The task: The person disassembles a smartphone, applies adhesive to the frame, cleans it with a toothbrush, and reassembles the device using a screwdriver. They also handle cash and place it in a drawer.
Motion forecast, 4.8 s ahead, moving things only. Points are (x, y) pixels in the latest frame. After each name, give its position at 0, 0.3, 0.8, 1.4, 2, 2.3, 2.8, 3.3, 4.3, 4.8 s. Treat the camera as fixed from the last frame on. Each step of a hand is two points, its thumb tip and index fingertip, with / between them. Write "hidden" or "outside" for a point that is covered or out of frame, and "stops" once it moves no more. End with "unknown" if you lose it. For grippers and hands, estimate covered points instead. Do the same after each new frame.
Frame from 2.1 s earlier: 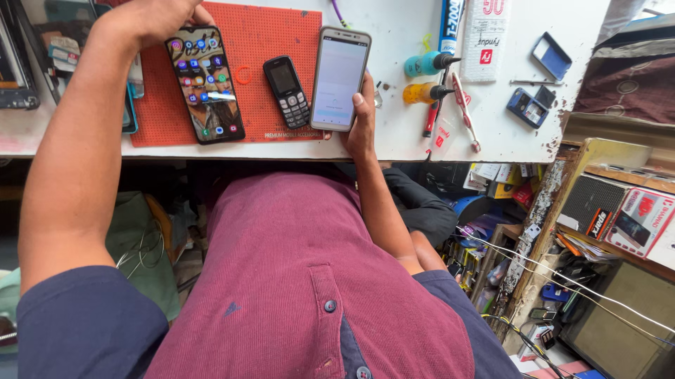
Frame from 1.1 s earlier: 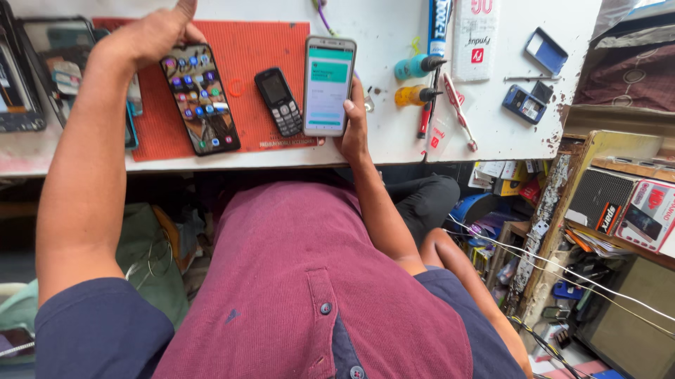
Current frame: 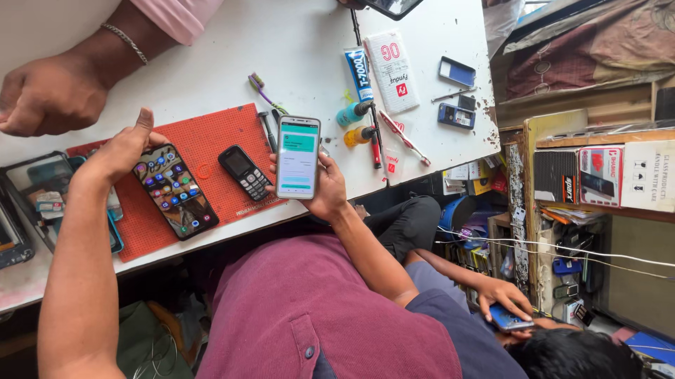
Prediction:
white smartphone: (297, 158) (319, 143) (297, 167) (281, 173) (266, 180) (234, 185) stops
black smartphone with open back: (175, 192) (175, 198) (175, 193) (175, 193) (171, 192) (167, 198) (173, 193) (161, 198) stops
left hand: (145, 110)/(167, 145) (144, 116)/(168, 152) (146, 110)/(170, 149) (165, 131)/(165, 147) (155, 118)/(149, 136) (150, 122)/(144, 149) (148, 135)/(148, 142) unknown
right hand: (321, 151)/(284, 146) (344, 142)/(306, 129) (323, 158)/(289, 152) (313, 158)/(298, 147) (302, 166)/(299, 149) (270, 190)/(266, 168) (217, 227)/(199, 216) (218, 224)/(204, 207) (217, 220)/(203, 203) (179, 167)/(167, 144)

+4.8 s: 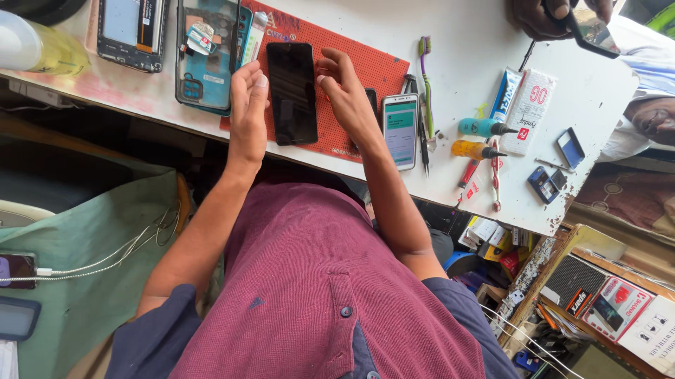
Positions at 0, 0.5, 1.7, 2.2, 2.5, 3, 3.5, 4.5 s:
black smartphone with open back: (292, 94) (292, 94) (283, 100) (284, 102) (284, 99) (292, 107) (293, 108) (418, 48)
left hand: (256, 80)/(256, 63) (238, 107)/(235, 89) (283, 34)/(261, 41) (296, 151)/(251, 106) (294, 150)/(248, 107) (267, 92)/(259, 69) (264, 83)/(283, 75) (350, 35)/outside
right hand: (324, 78)/(324, 50) (349, 139)/(344, 129) (303, 96)/(304, 52) (287, 55)/(287, 48) (283, 46)/(284, 41) (304, 49)/(296, 62) (337, 52)/(322, 56) (427, 114)/(406, 93)

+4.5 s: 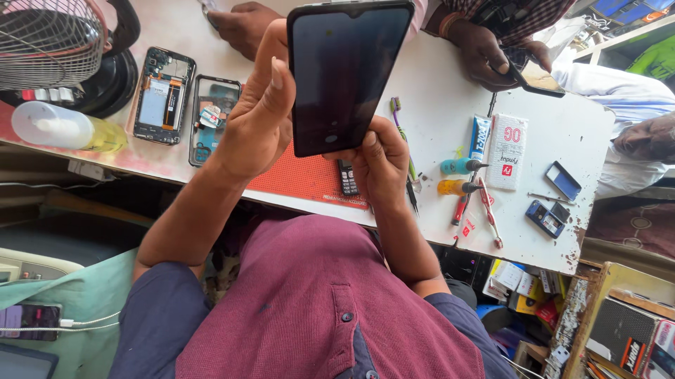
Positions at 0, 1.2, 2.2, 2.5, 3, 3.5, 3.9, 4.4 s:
black smartphone with open back: (343, 79) (318, 77) (17, 109) (75, 41) outside outside outside outside
left hand: (276, 64)/(305, 37) (253, 78)/(365, 66) (122, 146)/(31, 107) (147, 41)/(59, 40) outside outside outside outside
right hand: (373, 133)/(354, 119) (366, 134)/(347, 119) (322, 156)/(306, 149) (352, 176)/(337, 168) (376, 183)/(363, 174) stops

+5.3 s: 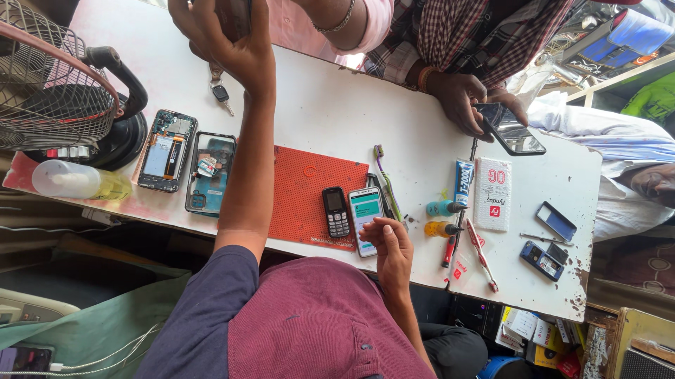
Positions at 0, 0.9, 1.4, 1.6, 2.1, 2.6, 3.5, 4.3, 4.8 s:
black smartphone with open back: (232, 17) (223, 27) (235, 63) (257, 106) (273, 177) (290, 197) (271, 192) stops
clear phone case with black rim: (210, 174) (210, 174) (210, 174) (210, 174) (210, 174) (210, 174) (210, 174) (213, 167) (306, 150)
left hand: outside (247, 4)/outside (215, 53)/(222, 25) (220, 99)/(270, 72) (289, 178)/(274, 164) (297, 207)/(291, 190) (197, 198)/(192, 193) (207, 188)/(204, 185) (263, 167)/(263, 162)
right hand: (389, 228)/(376, 220) (389, 228)/(376, 220) (387, 228)/(374, 221) (382, 224)/(369, 219) (305, 196)/(300, 174) (310, 209)/(308, 193) (298, 213)/(307, 188) (259, 139)/(260, 137) (334, 119)/(330, 116)

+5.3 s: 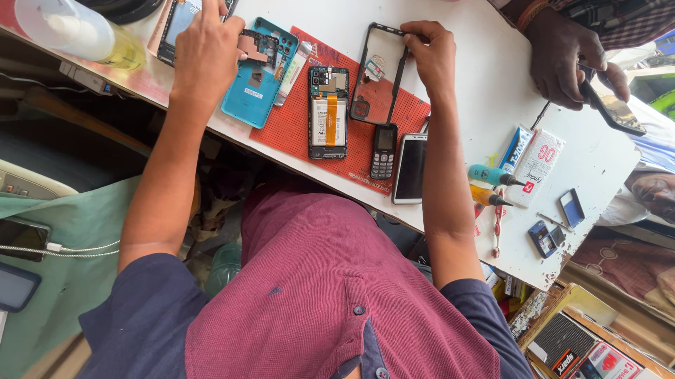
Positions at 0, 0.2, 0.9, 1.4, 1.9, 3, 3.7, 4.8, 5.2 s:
black inner frame with copper patch: (256, 48) (257, 59) (257, 59) (276, 81) (401, 301) (354, 119) (358, 111) (339, 107) (337, 113)
green and purple toothbrush: (449, 133) (449, 133) (449, 133) (449, 133) (449, 133) (371, 138) (373, 135) (425, 130) (436, 108)
left hand: (245, 47)/(236, 32) (246, 49)/(236, 42) (252, 60)/(239, 42) (272, 69)/(275, 59) (355, 267)/(365, 245) (335, 97)/(363, 96) (318, 85)/(365, 81) (300, 81)/(346, 78) (297, 82)/(346, 87)
right hand: (408, 36)/(405, 27) (411, 34)/(408, 25) (328, 67)/(322, 55) (297, 72)/(292, 63) (441, 275)/(450, 282) (387, 172)/(386, 146) (383, 173)/(386, 146) (431, 161)/(435, 145) (447, 130)/(456, 112)

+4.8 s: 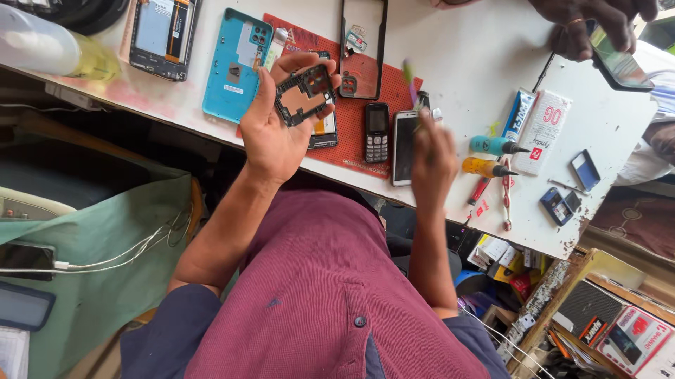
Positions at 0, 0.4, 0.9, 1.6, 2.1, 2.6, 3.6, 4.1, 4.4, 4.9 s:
black inner frame with copper patch: (305, 94) (303, 100) (283, 104) (324, 100) (320, 101) (324, 103) (291, 99) (302, 103) (315, 114) (319, 115)
green and purple toothbrush: (417, 103) (428, 78) (425, 82) (425, 82) (425, 82) (425, 82) (425, 82) (431, 83) (345, 127) (343, 133)
yellow needle-tip bottle: (483, 166) (483, 166) (483, 166) (444, 171) (357, 162) (358, 163) (477, 89) stops
left hand: (259, 71)/(308, 61) (255, 73)/(309, 71) (249, 77)/(290, 86) (274, 66)/(335, 73) (263, 79)/(329, 75) (268, 77)/(333, 76) (230, 73)/(296, 71) (239, 76)/(312, 76) (245, 77)/(334, 90) (255, 78)/(350, 96)
right hand: (420, 137)/(422, 120) (437, 102)/(444, 80) (469, 162)/(481, 156) (431, 172)/(467, 163) (346, 168)/(369, 148) (347, 169)/(370, 150) (466, 104)/(489, 97) (427, 111)/(430, 94) (367, 151)/(355, 133) (371, 146)/(356, 133)

